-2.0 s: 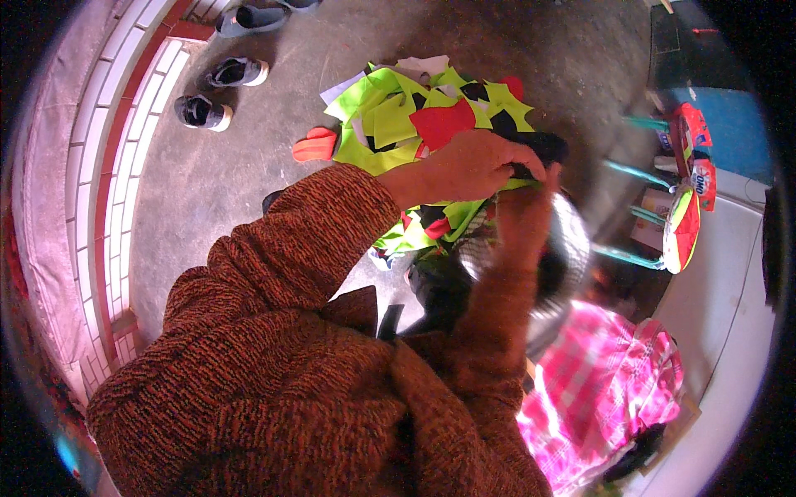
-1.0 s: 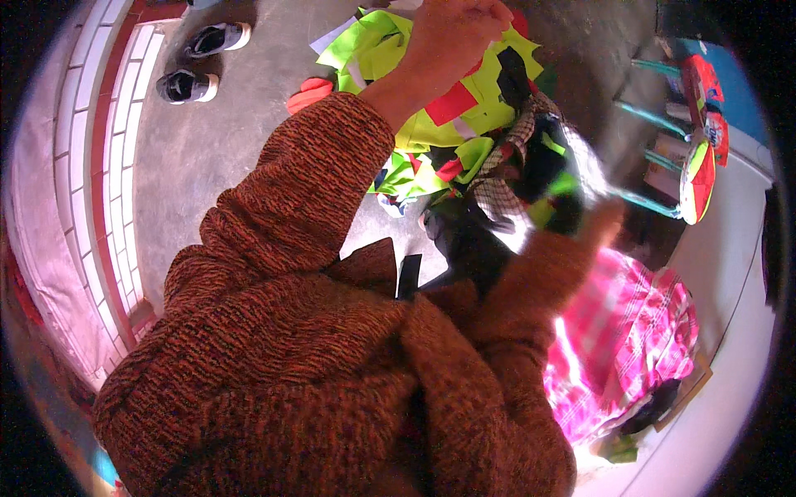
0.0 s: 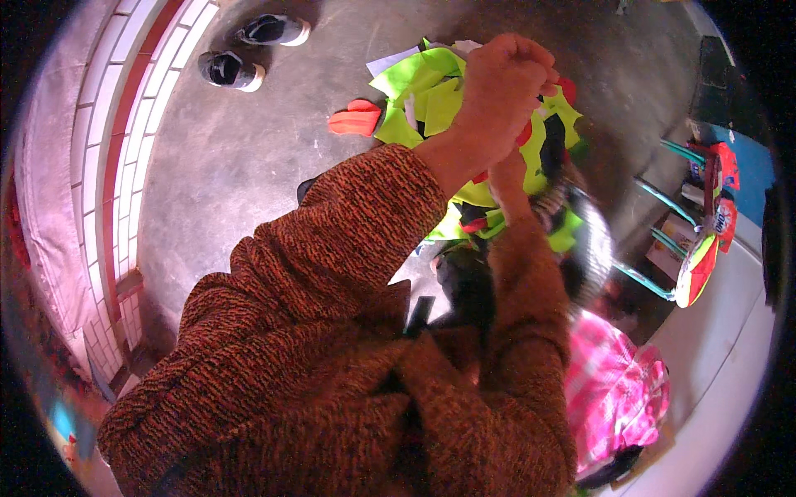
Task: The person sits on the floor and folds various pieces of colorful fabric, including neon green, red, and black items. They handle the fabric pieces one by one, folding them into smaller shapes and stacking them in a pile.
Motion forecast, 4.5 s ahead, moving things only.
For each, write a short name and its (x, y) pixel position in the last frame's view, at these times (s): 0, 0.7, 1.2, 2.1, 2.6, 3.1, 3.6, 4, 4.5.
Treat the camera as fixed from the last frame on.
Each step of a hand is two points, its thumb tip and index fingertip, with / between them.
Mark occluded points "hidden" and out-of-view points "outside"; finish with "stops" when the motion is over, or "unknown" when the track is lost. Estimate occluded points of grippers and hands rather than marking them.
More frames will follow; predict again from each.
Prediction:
red fabric scrap: (521, 134) (600, 201) (648, 222) (579, 202) (578, 202) (575, 204) (603, 193) (603, 221) (574, 222)
neon green fabric scrap: hidden (583, 135) (568, 224) (540, 213) (526, 213) (528, 218) (569, 176) (575, 174) (566, 188)
left hand: (544, 68)/(548, 65) (558, 96)/(555, 100) (607, 204)/(605, 188) (587, 164)/(572, 149) (585, 166)/(576, 160) (572, 177)/(579, 170) (567, 141)/(582, 116) (583, 112)/(582, 126) (591, 150)/(592, 151)
right hand: (489, 146)/(493, 133) (614, 195)/(618, 165) (607, 211)/(593, 177) (580, 171)/(580, 155) (586, 173)/(583, 156) (591, 173)/(580, 159) (606, 188)/(600, 166) (618, 198)/(605, 178) (571, 176)/(588, 166)

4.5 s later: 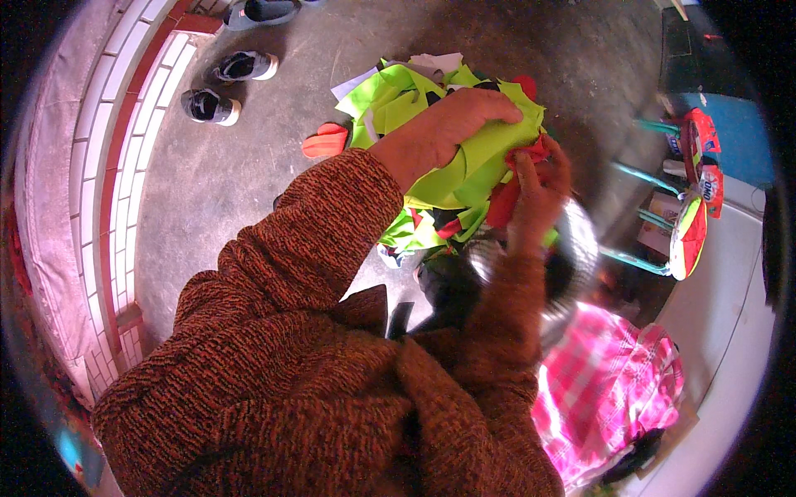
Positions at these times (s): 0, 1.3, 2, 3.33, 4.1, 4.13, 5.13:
red fabric scrap: (512, 189) (496, 194) (494, 199) hidden hidden hidden hidden
neon green fabric scrap: (488, 152) (503, 137) (514, 153) (526, 215) hidden hidden hidden
navy blue fabric scrap: hidden hidden hidden hidden (508, 137) (514, 139) (525, 179)
wide neon green fabric scrap: hidden hidden hidden hidden (532, 138) (542, 142) (589, 131)
left hand: (519, 117)/(526, 121) (505, 119)/(511, 111) (521, 133)/(520, 131) (486, 72)/(492, 88) (485, 87)/(485, 74) (483, 92)/(486, 76) (546, 136)/(550, 144)
right hand: (520, 155)/(536, 143) (515, 165)/(527, 164) (514, 165)/(523, 153) (469, 168)/(493, 147) (536, 153)/(548, 145) (542, 153)/(554, 145) (589, 178)/(560, 141)

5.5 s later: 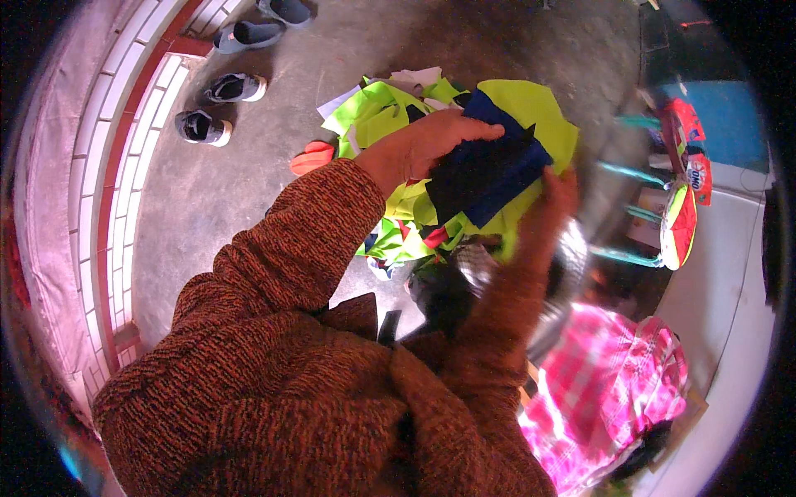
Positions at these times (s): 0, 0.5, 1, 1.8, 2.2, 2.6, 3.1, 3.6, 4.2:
navy blue fabric scrap: (491, 168) (476, 164) (459, 162) (520, 207) (512, 217) (509, 220) (496, 211) (484, 213) (480, 225)
wide neon green fabric scrap: (537, 118) (515, 102) (495, 106) (507, 136) (473, 181) (471, 181) (481, 146) (493, 143) (468, 168)
left hand: (498, 129)/(499, 141) (500, 121)/(508, 135) (477, 86)/(494, 99) (474, 157)/(495, 131) (474, 164)/(504, 153) (469, 165)/(499, 157) (464, 148)/(485, 124) (458, 156)/(485, 140) (473, 150)/(487, 135)
right hand: (548, 164)/(552, 147) (502, 156)/(528, 143) (485, 180)/(493, 171) (552, 187)/(570, 156) (531, 184)/(546, 145) (524, 179)/(528, 155) (511, 167)/(524, 156) (498, 166)/(522, 157) (494, 170)/(500, 132)

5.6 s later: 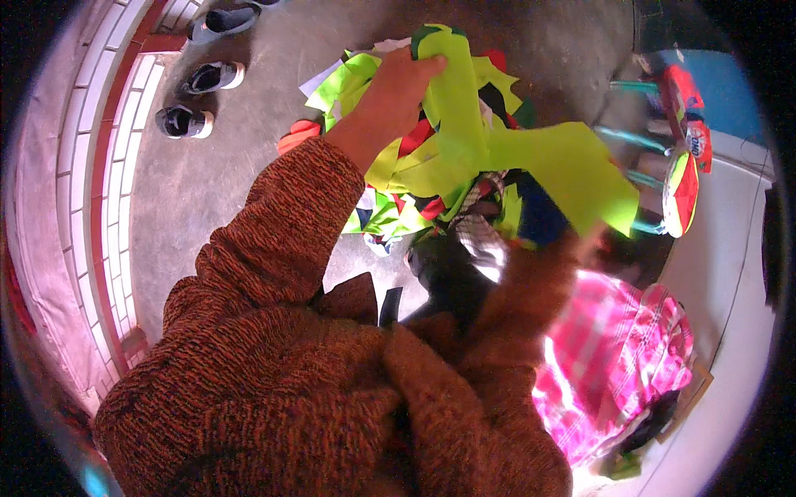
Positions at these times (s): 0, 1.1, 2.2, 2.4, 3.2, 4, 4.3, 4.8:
navy blue fabric scrap: (540, 209) (515, 213) hidden hidden hidden hidden hidden hidden
wide neon green fabric scrap: (575, 171) (531, 204) hidden hidden hidden hidden hidden hidden
curved neon green fabric scrap: (455, 99) (472, 112) (501, 112) (506, 107) (533, 130) (531, 117) (526, 127) (527, 141)
dark green fabric scrap: (423, 37) (456, 55) (477, 119) (479, 127) (498, 111) (481, 101) (470, 97) (496, 133)
left hand: (427, 87)/(448, 62) (474, 94)/(480, 79) (496, 117)/(501, 97) (495, 134)/(506, 96) (494, 117)/(502, 102) (464, 62)/(487, 71) (453, 55)/(478, 63) (512, 108)/(510, 104)
right hand: (590, 176)/(597, 162) (564, 157)/(572, 148) (462, 137)/(520, 108) (482, 132)/(517, 108) (531, 138)/(514, 118) (538, 134)/(523, 110) (556, 144)/(531, 114) (507, 135)/(515, 117)

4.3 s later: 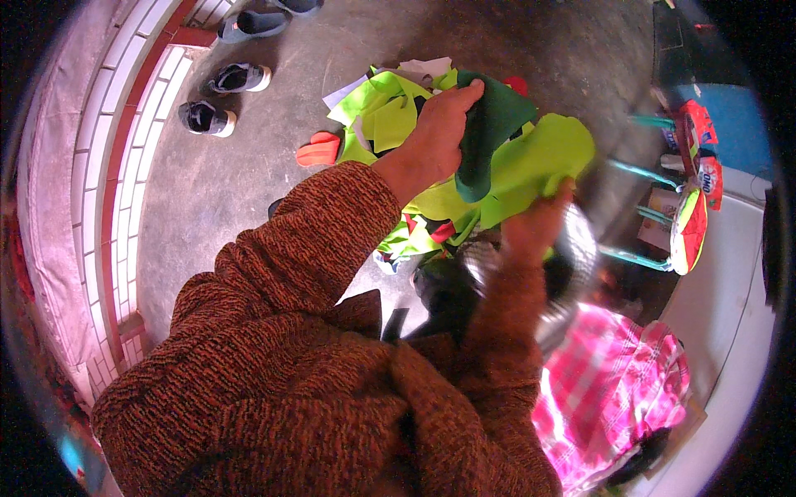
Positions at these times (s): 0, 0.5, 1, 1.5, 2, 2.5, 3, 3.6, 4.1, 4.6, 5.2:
curved neon green fabric scrap: (541, 159) (541, 173) (542, 243) hidden hidden hidden hidden hidden hidden hidden hidden
dark green fabric scrap: (489, 127) (511, 164) hidden hidden hidden hidden hidden hidden hidden hidden hidden
pale gray fabric scrap: hidden hidden (474, 130) (474, 130) (474, 130) (486, 123) (503, 115) (499, 137) (499, 132) (485, 125) (483, 119)
long black fabric scrap: hidden hidden hidden hidden hidden hidden (533, 109) (514, 103) (526, 103) (512, 97) (502, 108)
long neon green fabric strips: hidden hidden hidden hidden hidden (506, 161) (516, 151) (497, 187) (506, 180) (530, 165) (538, 155)
left hand: (476, 84)/(500, 94) (529, 142)/(527, 137) (483, 99)/(489, 95) (527, 208)/(522, 198) (533, 215)/(524, 210) (492, 105)/(484, 104) (474, 100)/(479, 88) (514, 155)/(530, 148) (519, 144)/(519, 126) (502, 108)/(504, 96) (494, 100)/(491, 69)
right hand: (568, 179)/(547, 147) (522, 167)/(531, 149) (568, 238)/(580, 232) (508, 201)/(513, 180) (455, 186)/(440, 165) (496, 163)/(507, 145) (534, 156)/(549, 142) (544, 160)/(585, 160) (513, 156)/(523, 150) (563, 172)/(551, 146) (554, 167)/(545, 151)

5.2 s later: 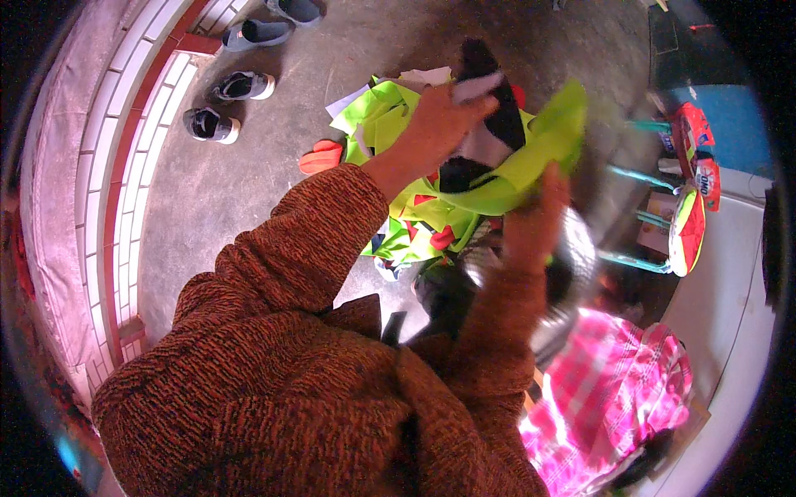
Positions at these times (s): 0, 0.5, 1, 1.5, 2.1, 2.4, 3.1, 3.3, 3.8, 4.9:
pale gray fabric scrap: (483, 127) (496, 126) (485, 113) (472, 101) (492, 127) (499, 142) (460, 119) (461, 119) (465, 121) (495, 153)
long black fabric scrap: (500, 114) (513, 120) (504, 108) (494, 101) (516, 121) (524, 134) (452, 157) (450, 159) (457, 162) (477, 200)
long neon green fabric strips: (535, 159) (524, 163) (524, 162) (542, 171) (522, 177) (532, 163) (551, 193) (576, 212) (621, 271) hidden
left hand: (493, 106)/(489, 77) (510, 162)/(514, 110) (499, 142)/(498, 127) (493, 127)/(501, 113) (502, 162)/(515, 131) (507, 177)/(515, 150) (450, 134)/(475, 102) (448, 133)/(471, 107) (468, 140)/(485, 108) (507, 132)/(513, 117)
right hand: (550, 170)/(542, 156) (537, 168)/(526, 156) (549, 169)/(545, 154) (578, 182)/(574, 168) (551, 173)/(559, 154) (536, 170)/(528, 159) (603, 210)/(613, 200) (637, 247)/(645, 242) (657, 296)/(664, 296) (519, 172)/(528, 158)

